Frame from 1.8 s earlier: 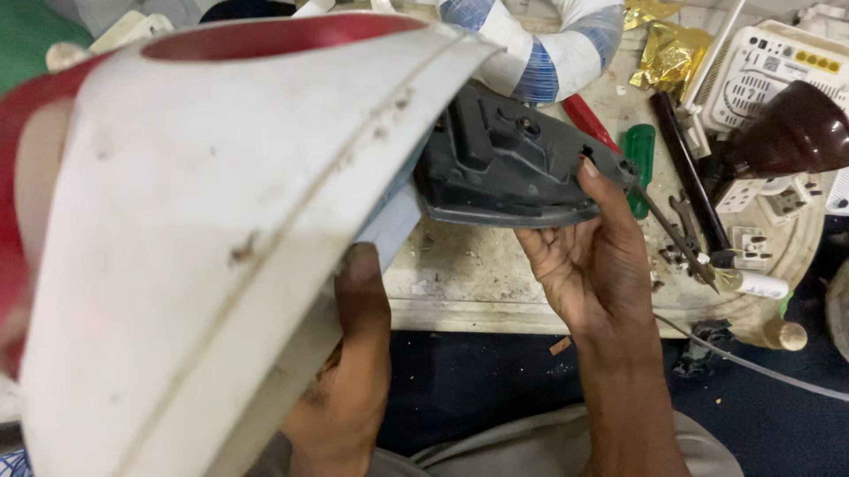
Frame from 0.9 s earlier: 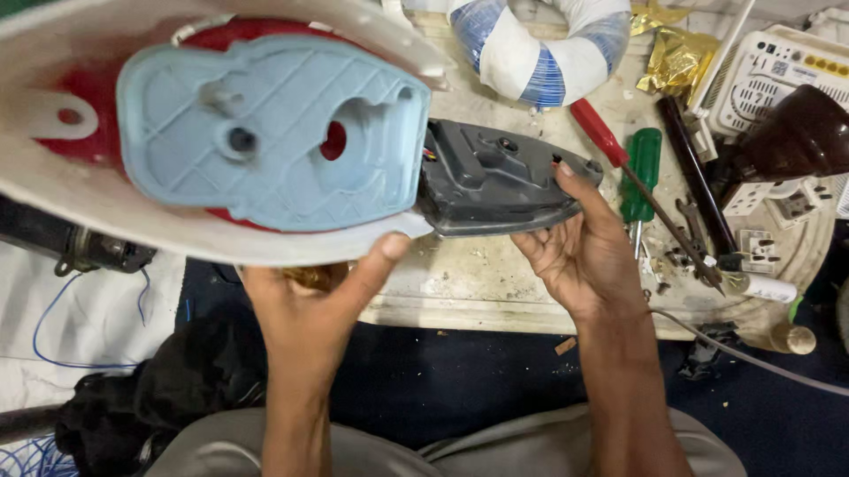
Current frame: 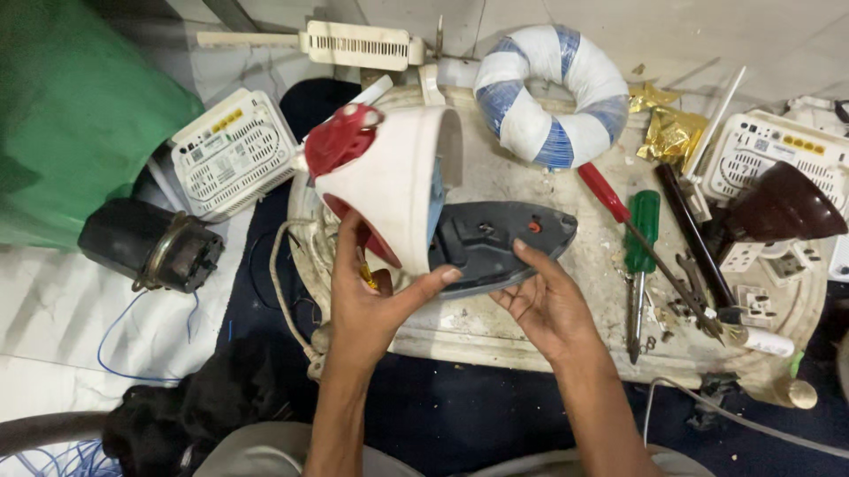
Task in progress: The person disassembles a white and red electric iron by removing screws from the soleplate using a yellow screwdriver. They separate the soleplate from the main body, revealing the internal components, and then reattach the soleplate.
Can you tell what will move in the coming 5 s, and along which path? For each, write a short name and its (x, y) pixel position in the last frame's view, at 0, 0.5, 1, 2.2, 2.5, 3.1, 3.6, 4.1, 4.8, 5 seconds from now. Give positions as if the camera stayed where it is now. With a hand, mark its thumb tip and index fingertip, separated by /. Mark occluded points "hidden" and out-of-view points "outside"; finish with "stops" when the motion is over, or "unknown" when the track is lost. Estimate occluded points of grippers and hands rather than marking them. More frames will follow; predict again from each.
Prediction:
white and red iron body: (385, 186) (367, 183) (370, 207) (364, 232) (363, 227) (368, 227) (365, 229) (355, 220) (344, 216) (348, 217)
dark grey iron soleplate: (497, 245) (489, 249) (481, 285) (471, 277) (471, 277) (471, 277) (471, 277) (471, 277) (475, 262) (473, 259)
yellow screwdriver: (370, 277) (361, 279) (370, 294) (355, 292) (353, 290) (357, 290) (357, 288) (348, 281) (354, 293) (354, 288)
small metal screw: hidden hidden hidden (489, 221) (523, 267) (548, 278) (513, 284) hidden hidden hidden
left hand: (452, 278)/(385, 202) (441, 263)/(381, 206) (442, 280)/(382, 234) (400, 268)/(364, 242) (401, 267)/(364, 239) (405, 268)/(367, 241) (405, 266)/(367, 239) (382, 249)/(361, 228) (374, 247)/(366, 236) (376, 245)/(370, 235)
right hand: (522, 247)/(507, 235) (515, 250)/(499, 239) (508, 285)/(491, 287) (493, 210)/(490, 210) (535, 267)/(516, 249) (561, 280)/(541, 275) (530, 284)/(516, 277) (510, 327)/(508, 324) (533, 299)/(520, 288) (525, 301)/(516, 284)

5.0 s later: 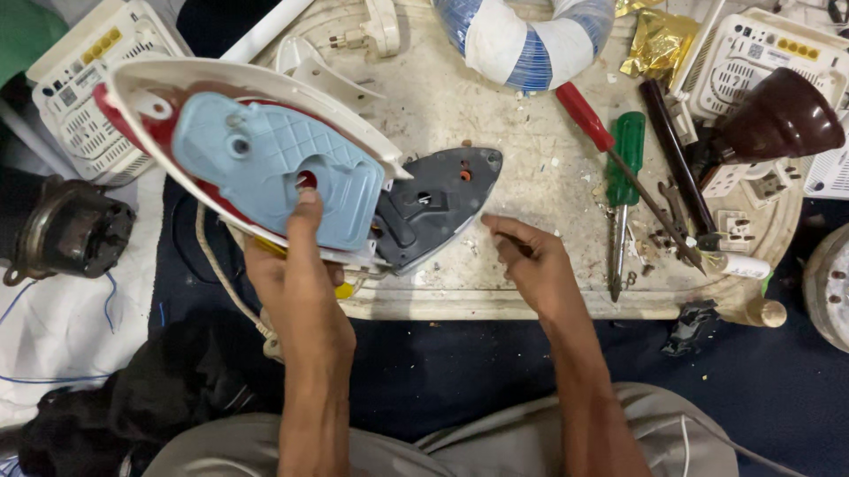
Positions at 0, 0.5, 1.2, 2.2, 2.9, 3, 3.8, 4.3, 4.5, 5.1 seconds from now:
white and red iron body: (263, 166) (261, 160) (268, 162) (286, 167) (328, 173) (328, 168) (347, 150) (298, 145) (306, 143) (449, 142)
dark grey iron soleplate: (431, 205) (432, 205) (432, 204) (437, 198) (454, 192) (455, 190) (505, 166) (537, 124) (546, 123) (653, 98)
yellow screwdriver: (285, 257) (282, 254) (283, 246) (275, 251) (317, 252) (319, 255) (322, 260) (312, 289) (326, 286) (398, 292)
left hand: (304, 200)/(298, 186) (319, 203)/(298, 185) (355, 207)/(297, 173) (347, 198)/(303, 166) (418, 233)/(322, 161) (424, 238)/(323, 162) (417, 227)/(343, 141) (426, 234)/(323, 164) (431, 236)/(360, 174) (461, 225)/(434, 172)
right hand: (493, 242)/(482, 224) (421, 251)/(440, 259) (453, 236)/(455, 242) (443, 239)/(468, 216) (446, 239)/(441, 242) (440, 231)/(446, 243) (499, 209)/(483, 198) (499, 194)/(531, 153) (509, 188)/(552, 142) (563, 175)/(580, 125)

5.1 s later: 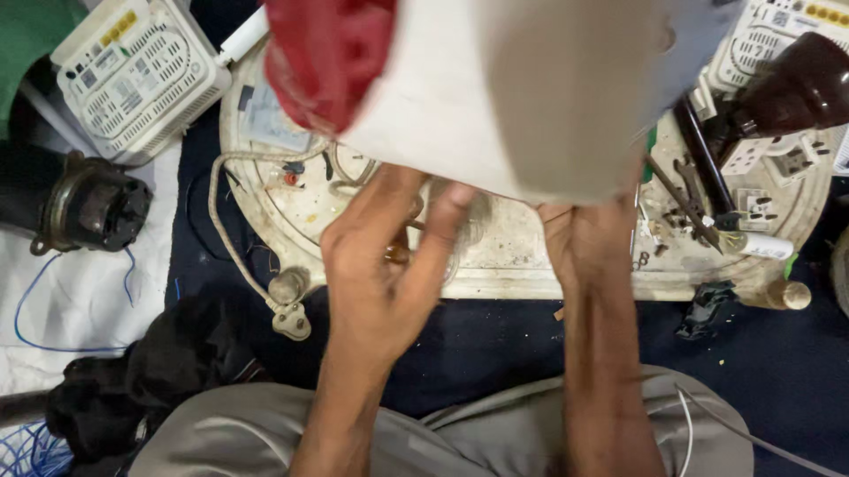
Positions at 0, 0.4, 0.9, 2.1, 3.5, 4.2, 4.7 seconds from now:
white and red iron body: (451, 93) (420, 64) (241, 123) (260, 129) (273, 149) (288, 129) (294, 153)
dark grey iron soleplate: (683, 60) (625, 55) (600, 89) (620, 111) (635, 93) (583, 104) (589, 95)
yellow screwdriver: (395, 252) (379, 245) hidden (360, 250) hidden hidden hidden
left hand: (462, 183)/(435, 126) (448, 207)/(398, 125) (432, 240)/(400, 180) (295, 220)/(289, 151) (429, 236)/(401, 195) (450, 232)/(416, 181) (451, 241)/(428, 202)
right hand: (579, 141)/(601, 90) (528, 155)/(519, 116) (513, 155)/(580, 97) (568, 155)/(618, 102) (543, 151)/(617, 107) (532, 152)/(582, 108) (523, 150)/(583, 107)

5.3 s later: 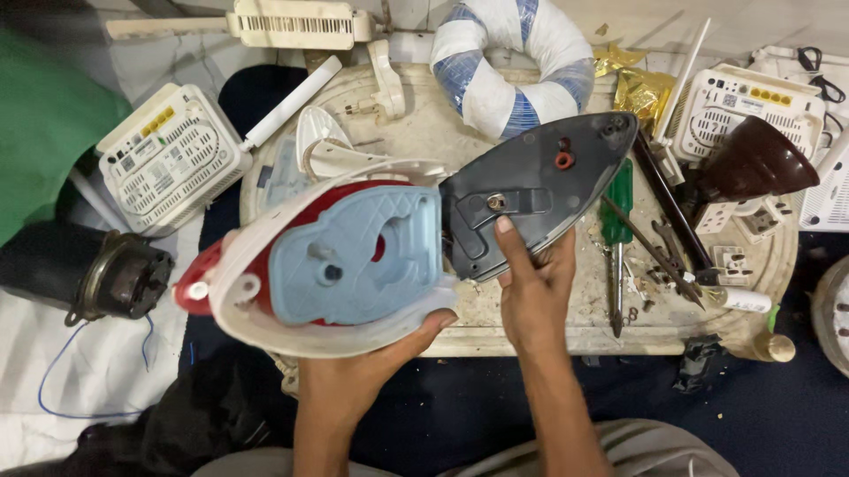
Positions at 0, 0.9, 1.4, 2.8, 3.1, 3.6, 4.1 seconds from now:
white and red iron body: (325, 258) (343, 245) (311, 248) (417, 246) (435, 239) (452, 234) (456, 238)
dark grey iron soleplate: (531, 189) (457, 198) (446, 212) (457, 147) (472, 140) hidden hidden
yellow screwdriver: hidden (390, 313) (343, 296) hidden (471, 303) (480, 315) hidden
left hand: (447, 326)/(417, 286) (442, 288)/(361, 294) (408, 271)/(349, 281) (465, 308)/(409, 290) (470, 310)/(425, 277) (472, 326)/(430, 266) (419, 306)/(401, 260)
right hand: (503, 227)/(531, 196) (451, 269)/(450, 232) (444, 272)/(457, 225) (436, 289)/(464, 212) (462, 267)/(477, 207) (478, 254)/(502, 194) (465, 267)/(499, 205)

